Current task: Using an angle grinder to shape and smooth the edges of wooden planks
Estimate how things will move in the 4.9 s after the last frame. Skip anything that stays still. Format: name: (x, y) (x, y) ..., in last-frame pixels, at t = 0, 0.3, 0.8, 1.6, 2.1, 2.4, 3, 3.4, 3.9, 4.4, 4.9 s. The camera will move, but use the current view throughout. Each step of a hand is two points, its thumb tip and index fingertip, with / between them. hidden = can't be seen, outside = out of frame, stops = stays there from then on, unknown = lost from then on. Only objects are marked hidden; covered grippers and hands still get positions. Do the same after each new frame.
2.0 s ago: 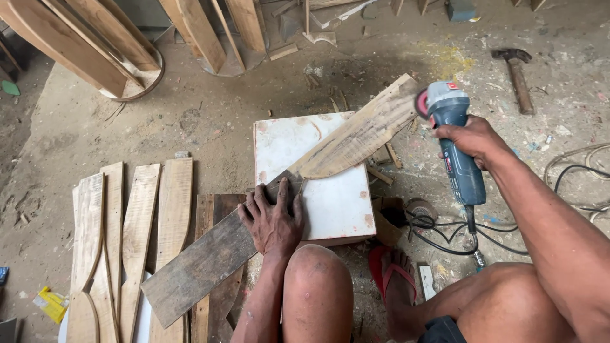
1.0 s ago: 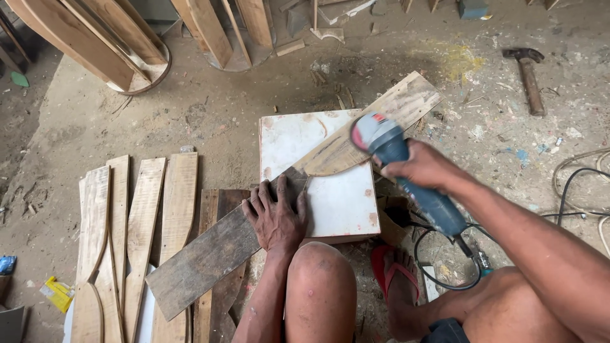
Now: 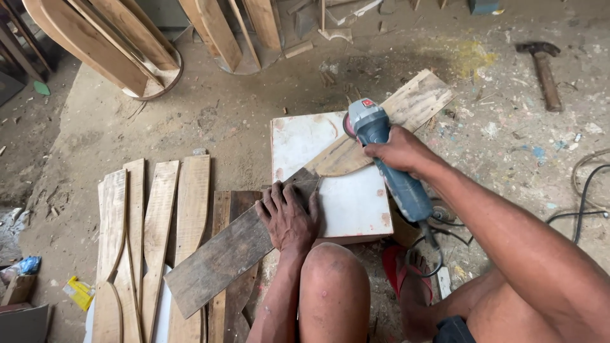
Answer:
blue angle grinder: (389, 158) (363, 185) (440, 130) (483, 130) (457, 104) (488, 121) (492, 126) (476, 113) (466, 105) (462, 118) (413, 153)
left hand: (314, 194)/(294, 190) (315, 195)/(293, 190) (315, 194)/(296, 180) stops
right hand: (367, 153)/(383, 141) (340, 190)/(358, 171) (419, 123)/(434, 120) (465, 116)/(477, 122) (440, 91)/(451, 97) (468, 105)/(479, 113) (474, 113)/(486, 118) (457, 105)/(467, 104) (448, 101)/(457, 100) (442, 111)/(447, 106) (395, 149)/(404, 140)

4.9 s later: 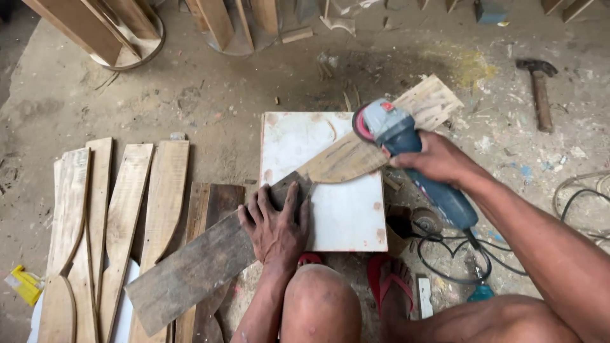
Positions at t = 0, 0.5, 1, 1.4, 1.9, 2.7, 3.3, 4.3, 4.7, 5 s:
blue angle grinder: (416, 162) (460, 116) (419, 150) (482, 135) (491, 139) (494, 146) (432, 182) (458, 165) (406, 172) (386, 171)
curved weathered wooden plank: (297, 182) (297, 180) (295, 183) (298, 182) (297, 179) (298, 182) (299, 181) (311, 163) (331, 150) (349, 146)
left hand: (304, 201)/(293, 183) (304, 200)/(293, 182) (303, 204)/(282, 188) (309, 202)/(285, 189) (307, 201)/(285, 187) (304, 203)/(286, 190) (303, 200)/(285, 192) (327, 171)/(303, 159) (189, 218)/(150, 220) (216, 209)/(207, 201)
right hand: (398, 157)/(406, 147) (440, 111)/(449, 112) (393, 152)/(405, 147) (464, 127)/(468, 125) (472, 131)/(475, 130) (475, 137)/(482, 135) (411, 181)/(421, 165) (447, 153)/(451, 152) (391, 161)/(403, 162) (370, 163)/(383, 163)

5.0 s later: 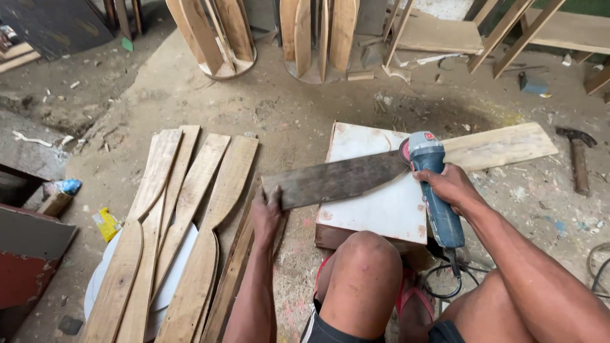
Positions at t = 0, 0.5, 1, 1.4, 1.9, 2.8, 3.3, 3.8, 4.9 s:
blue angle grinder: (435, 189) (385, 193) (340, 190) (367, 190) (440, 180) (385, 190) (329, 197) (321, 193) (377, 187)
curved weathered wooden plank: (405, 160) (417, 152) (415, 145) (419, 146) (423, 153) (420, 147) (409, 146) (411, 144) (419, 147)
left hand: (281, 190)/(272, 185) (293, 184)/(286, 182) (282, 185)/(279, 178) (281, 186)/(282, 179) (286, 186)/(286, 180) (304, 198)/(290, 179) (301, 201)/(292, 183) stops
right hand: (422, 178)/(433, 182) (366, 185)/(379, 179) (319, 194)/(333, 183) (341, 189)/(354, 182) (423, 166)/(432, 171) (366, 183)/(378, 182) (307, 199)/(324, 186) (301, 193)/(315, 183) (359, 181)/(372, 180)

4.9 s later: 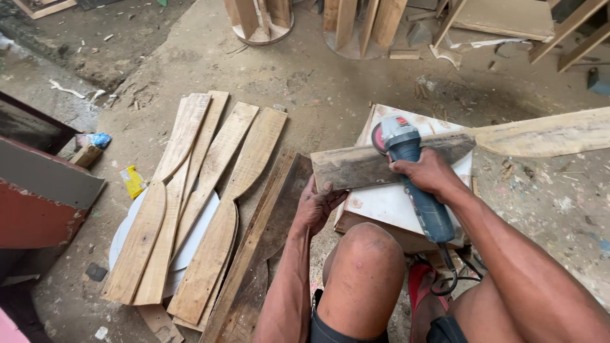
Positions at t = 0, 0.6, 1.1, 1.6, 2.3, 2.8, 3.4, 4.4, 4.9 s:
blue angle grinder: (415, 177) (497, 167) (457, 183) (386, 191) (463, 183) (510, 170) (439, 194) (494, 178) (460, 175)
left hand: (330, 182)/(325, 165) (325, 179)/(322, 164) (324, 176)/(308, 158) (311, 175)/(310, 160) (314, 175)/(309, 160) stops
right hand: (396, 169)/(409, 169) (485, 153)/(494, 161) (439, 173)/(453, 171) (362, 189)/(378, 177) (448, 171)/(459, 171) (497, 156)/(509, 166) (409, 187)/(426, 180) (477, 165)/(491, 169) (438, 165)/(451, 167)

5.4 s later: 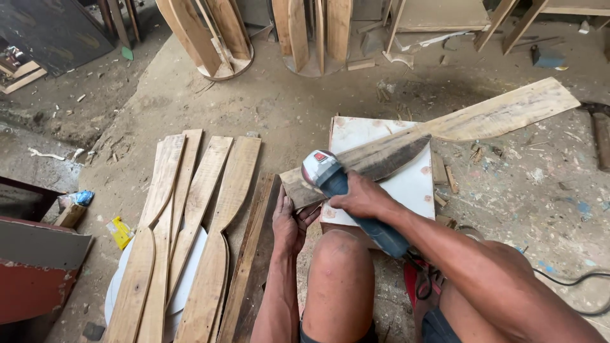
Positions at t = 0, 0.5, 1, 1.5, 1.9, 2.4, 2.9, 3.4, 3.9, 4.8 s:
blue angle grinder: (353, 201) (423, 172) (378, 195) (459, 159) (460, 170) (398, 204) (402, 195) (446, 158) (387, 193) (457, 160)
right hand: (326, 205)/(344, 189) (403, 164)/(417, 166) (351, 198)/(368, 184) (444, 150)/(457, 151) (443, 163)/(451, 165) (375, 203)/(386, 188) (372, 198)/(389, 187) (426, 153)/(444, 152) (359, 195)/(375, 182) (442, 152)/(458, 151)

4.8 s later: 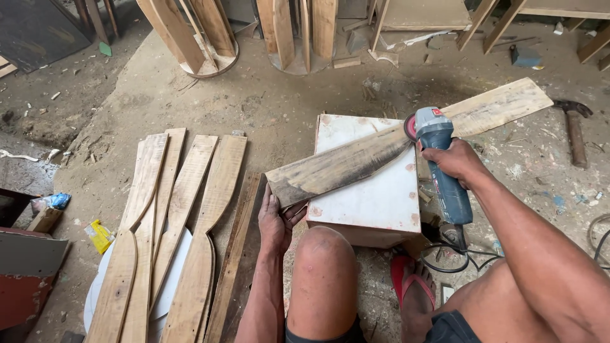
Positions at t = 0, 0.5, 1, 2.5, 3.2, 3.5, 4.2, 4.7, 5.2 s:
blue angle grinder: (442, 164) (423, 195) (367, 213) (422, 187) (431, 192) (411, 203) (347, 218) (332, 217) (325, 215)
curved weathered wooden plank: (406, 131) (404, 133) (408, 131) (409, 129) (408, 133) (407, 130) (395, 138) (388, 138) (386, 139)
left hand: (272, 196)/(266, 182) (273, 196)/(268, 182) (274, 195)/(267, 183) (275, 197)/(269, 183) (276, 196)/(270, 182) (275, 195)/(269, 182) (245, 207)/(268, 184) (240, 214)/(279, 189) (241, 216)/(279, 195)
right hand: (427, 156)/(442, 154) (399, 191)/(414, 182) (345, 213)/(359, 197) (393, 186)/(413, 179) (407, 185)/(423, 181) (386, 200)/(402, 189) (322, 225)/(340, 203) (310, 229)/(321, 203) (305, 228)/(316, 204)

